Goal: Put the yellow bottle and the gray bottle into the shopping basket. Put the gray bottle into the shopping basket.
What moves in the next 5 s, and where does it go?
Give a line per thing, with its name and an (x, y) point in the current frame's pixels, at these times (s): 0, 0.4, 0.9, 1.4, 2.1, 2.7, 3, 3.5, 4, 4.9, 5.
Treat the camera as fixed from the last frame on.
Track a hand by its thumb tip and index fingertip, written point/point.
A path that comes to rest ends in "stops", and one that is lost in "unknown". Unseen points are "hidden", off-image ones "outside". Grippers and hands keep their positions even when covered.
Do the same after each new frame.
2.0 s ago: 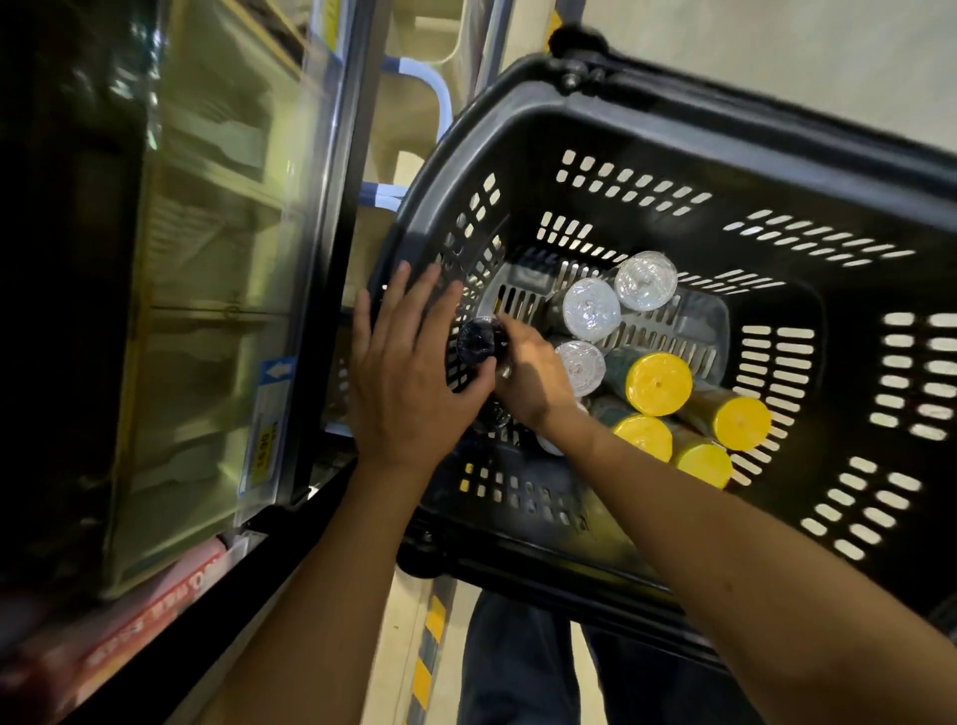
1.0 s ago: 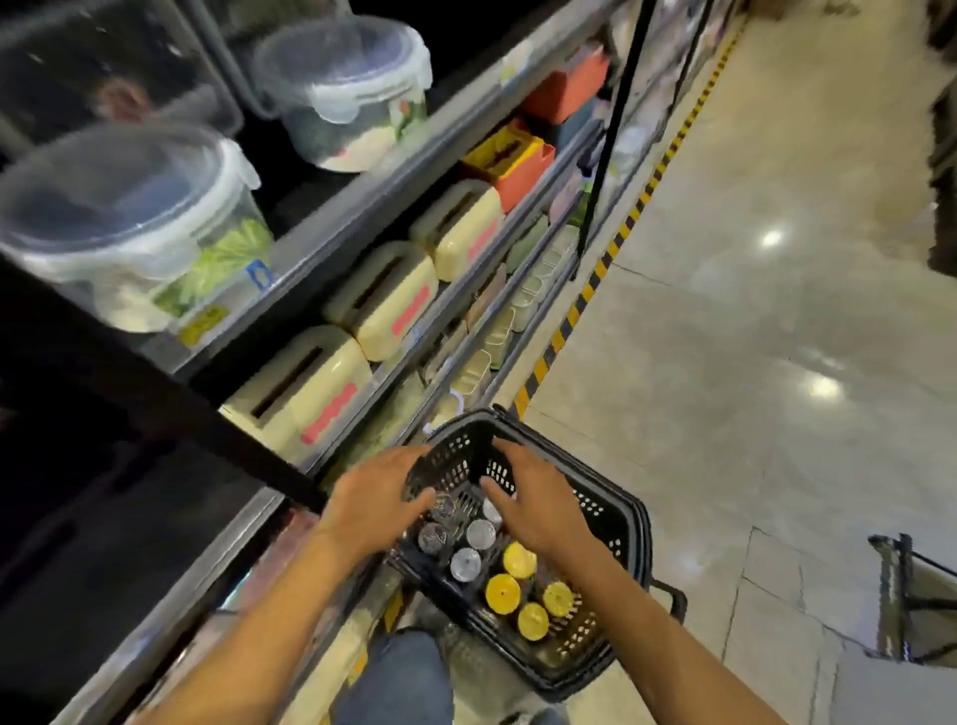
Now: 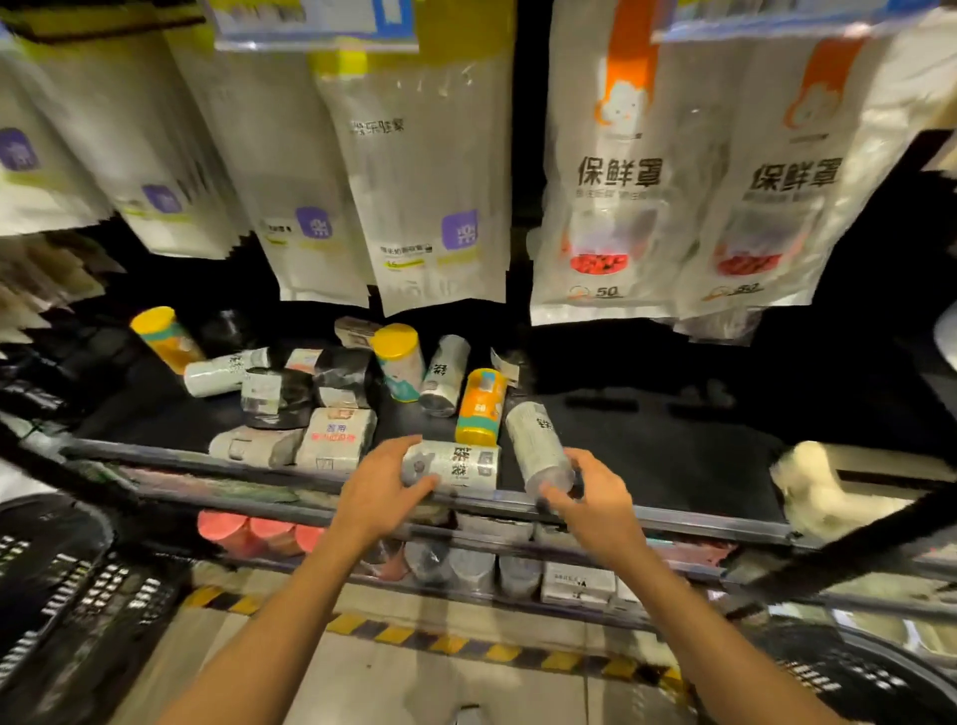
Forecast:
gray labeled roll with dark ends: (452, 465) (463, 462) (472, 450) (566, 466) outside outside outside (885, 706) (855, 700) (825, 702) (827, 702)
light gray labeled roll: (538, 447) (535, 438) (542, 440) (665, 492) outside outside outside outside outside outside outside
left hand: (437, 476)/(419, 437) (480, 482)/(478, 436) (480, 468)/(475, 426) (577, 469)/(559, 432) outside outside outside (866, 722)/(882, 687) (837, 715)/(851, 680) (805, 714)/(831, 683) (808, 715)/(834, 681)
right hand: (541, 487)/(556, 458) (516, 465)/(565, 454) (530, 466)/(577, 447) (649, 498)/(704, 461) outside outside outside outside outside outside outside

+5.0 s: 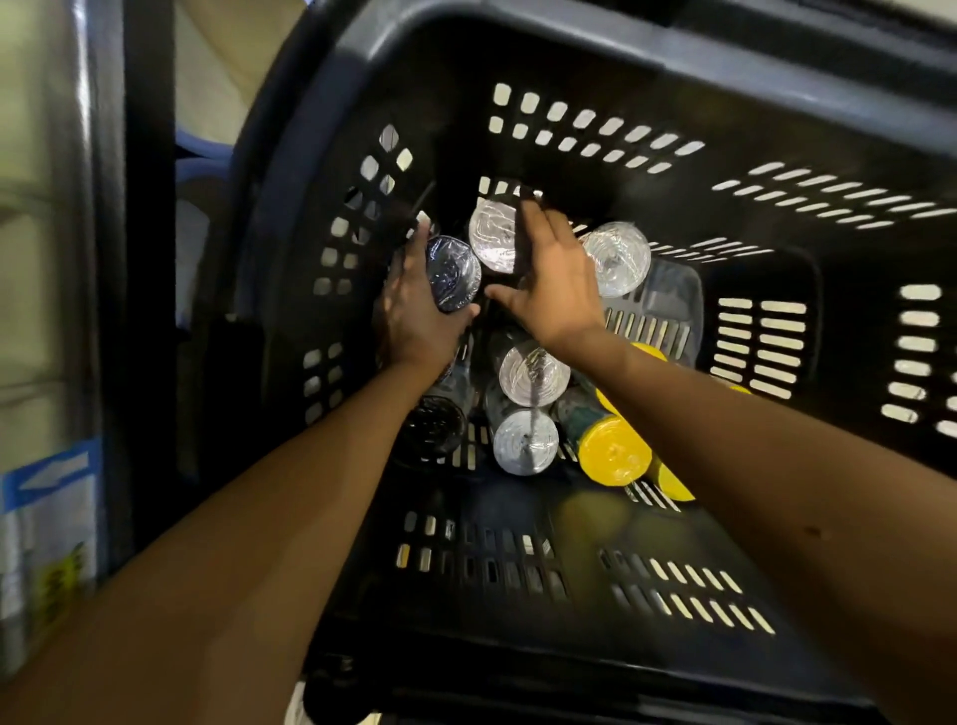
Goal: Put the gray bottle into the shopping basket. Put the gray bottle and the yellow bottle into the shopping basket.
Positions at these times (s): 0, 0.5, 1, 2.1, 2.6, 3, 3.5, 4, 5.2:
right hand: (489, 284)/(526, 197) (542, 315)/(564, 234) unknown

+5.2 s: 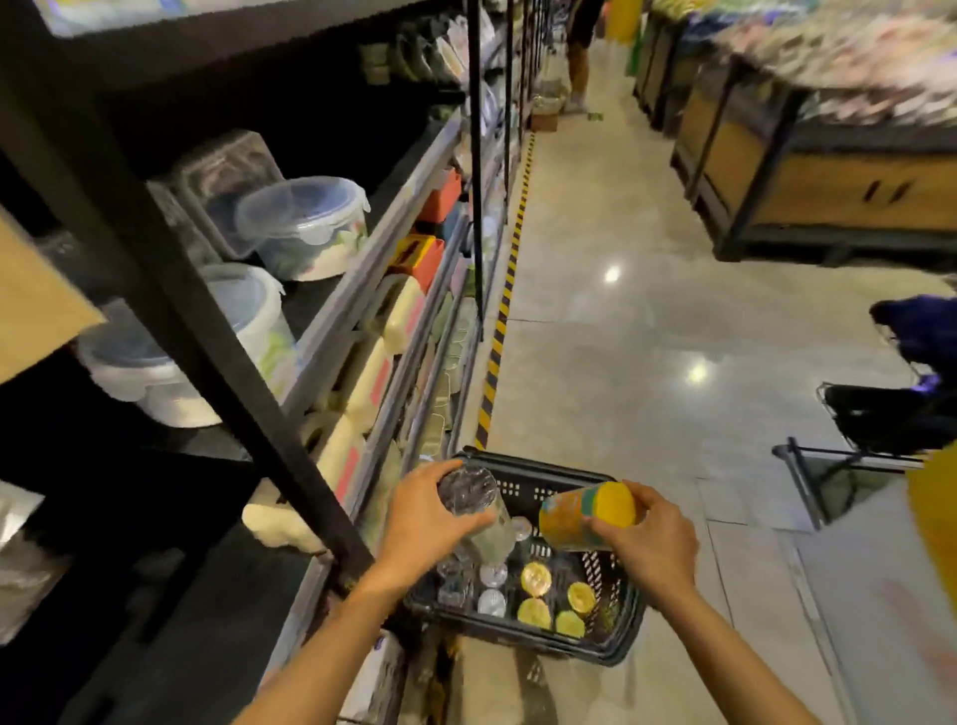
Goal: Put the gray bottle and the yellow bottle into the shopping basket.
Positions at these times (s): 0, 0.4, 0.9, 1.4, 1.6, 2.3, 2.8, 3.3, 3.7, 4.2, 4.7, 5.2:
gray labeled roll with dark ends: (477, 511) (504, 464) (504, 464) (483, 490) (475, 494) (467, 515) (470, 531) (478, 516) (467, 523) (470, 529) (477, 535) (476, 548)
orange bottle with yellow lid: (586, 514) (607, 501) (582, 509) (570, 552) (566, 558) (565, 549) stops
left hand: (499, 510)/(465, 458) (520, 473)/(493, 432) (516, 474)/(497, 446) (494, 495)/(474, 473) (486, 500)/(465, 478) (478, 527)/(461, 500) (480, 539)/(464, 516) (485, 524)/(471, 501) (473, 531)/(458, 509) (472, 539)/(463, 515) (484, 545)/(472, 524) (482, 561)/(468, 541)
right hand: (580, 516)/(616, 483) (597, 508)/(632, 485) (573, 517)/(594, 500) (567, 562)/(581, 542) (566, 570)/(577, 549) (526, 538)/(539, 523) (504, 543)/(516, 526) (498, 480)/(507, 466) (497, 464)/(505, 447) stops

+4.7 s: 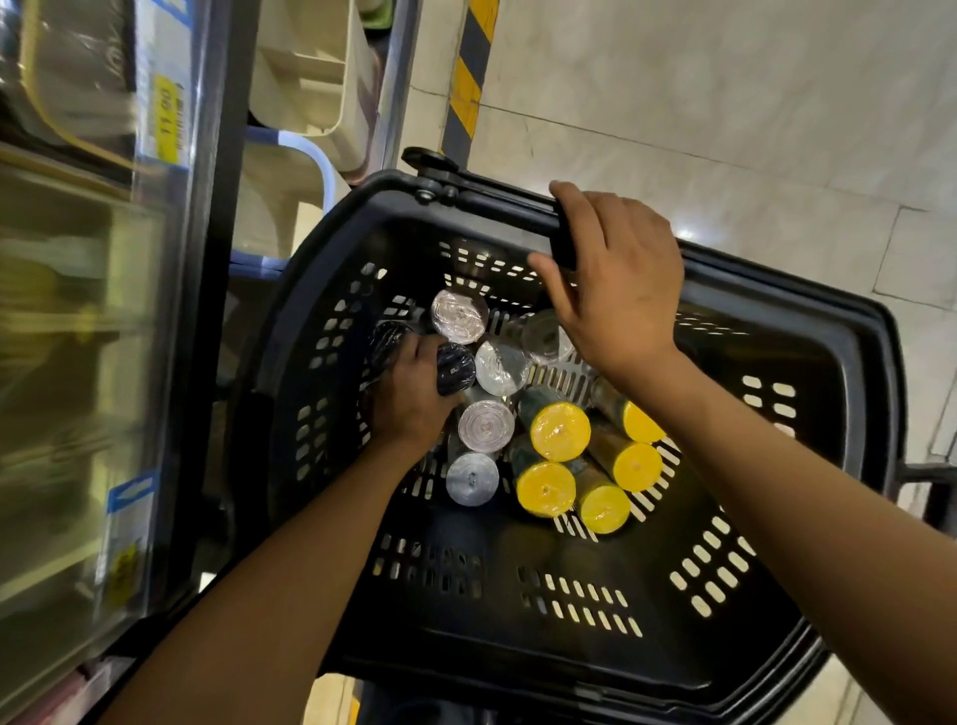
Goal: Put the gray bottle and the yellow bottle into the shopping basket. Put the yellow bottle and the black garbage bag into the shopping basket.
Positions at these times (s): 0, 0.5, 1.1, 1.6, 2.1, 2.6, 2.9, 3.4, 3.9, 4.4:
left hand: (465, 392)/(442, 338) (459, 407)/(432, 362) (448, 395)/(422, 329) outside/(151, 428) unknown
right hand: (536, 236)/(569, 184) (535, 235)/(571, 182) (542, 264)/(569, 181) unknown

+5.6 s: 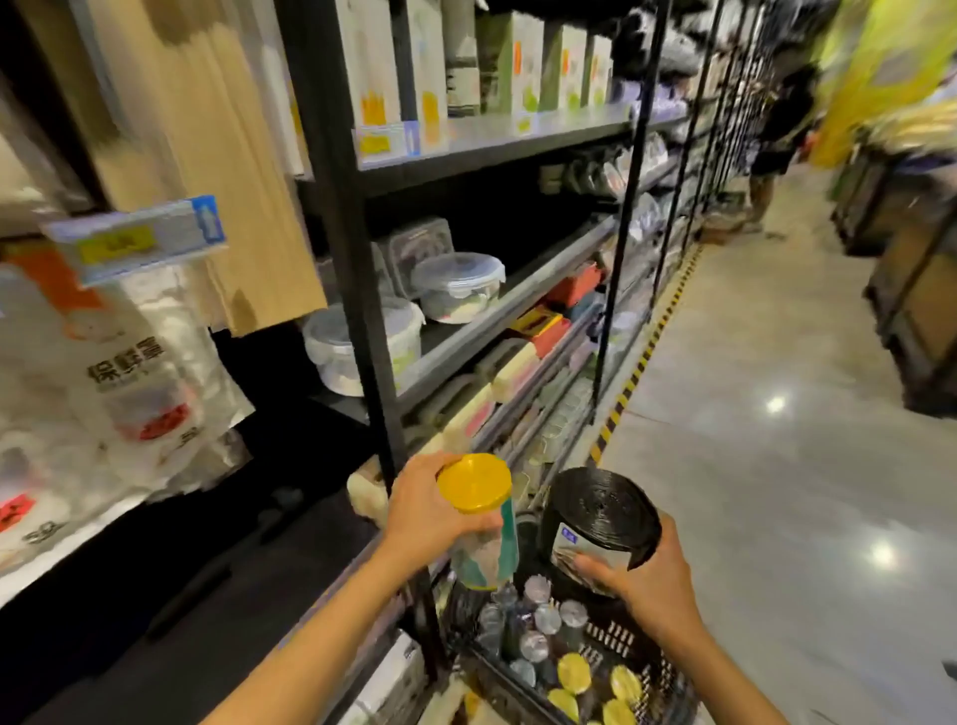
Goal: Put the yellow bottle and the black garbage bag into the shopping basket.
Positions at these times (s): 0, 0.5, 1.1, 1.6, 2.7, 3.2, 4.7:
teal bottle with yellow lid: (481, 519) (574, 497) (600, 577) (612, 624) (596, 643) (598, 624) hidden
black garbage bag roll: (598, 532) (667, 527) (632, 622) (620, 654) (614, 654) (616, 643) (545, 550)
left hand: (508, 516)/(469, 455) (589, 503)/(574, 456) (604, 589)/(603, 549) (611, 638)/(617, 601) (594, 656)/(599, 620) (598, 635)/(599, 606) (452, 653)/(398, 633)
right hand: (568, 561)/(624, 500) (634, 543)/(697, 523) (595, 625)/(652, 639) (610, 662)/(622, 661) (592, 658)/(631, 674) (588, 660)/(636, 659) (532, 605)/(526, 521)

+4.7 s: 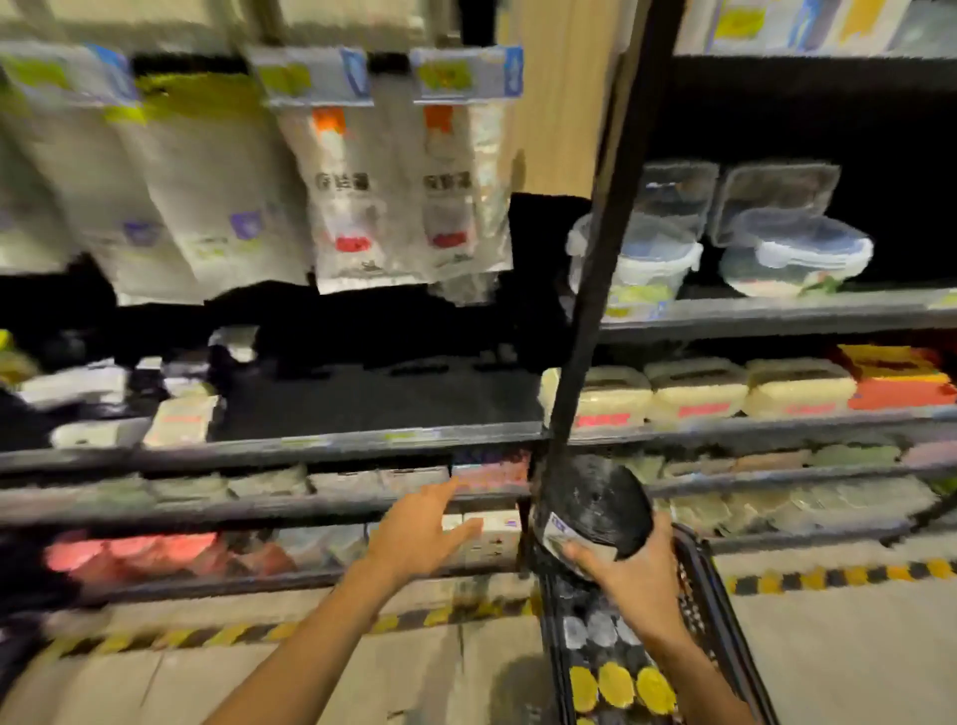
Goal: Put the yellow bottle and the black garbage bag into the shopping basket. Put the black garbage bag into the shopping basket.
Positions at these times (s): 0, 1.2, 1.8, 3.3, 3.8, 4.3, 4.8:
black garbage bag roll: (592, 516) outside outside outside outside outside hidden
left hand: (481, 514)/(467, 472) outside outside outside outside outside outside
right hand: (557, 547)/(620, 497) outside outside outside outside outside outside

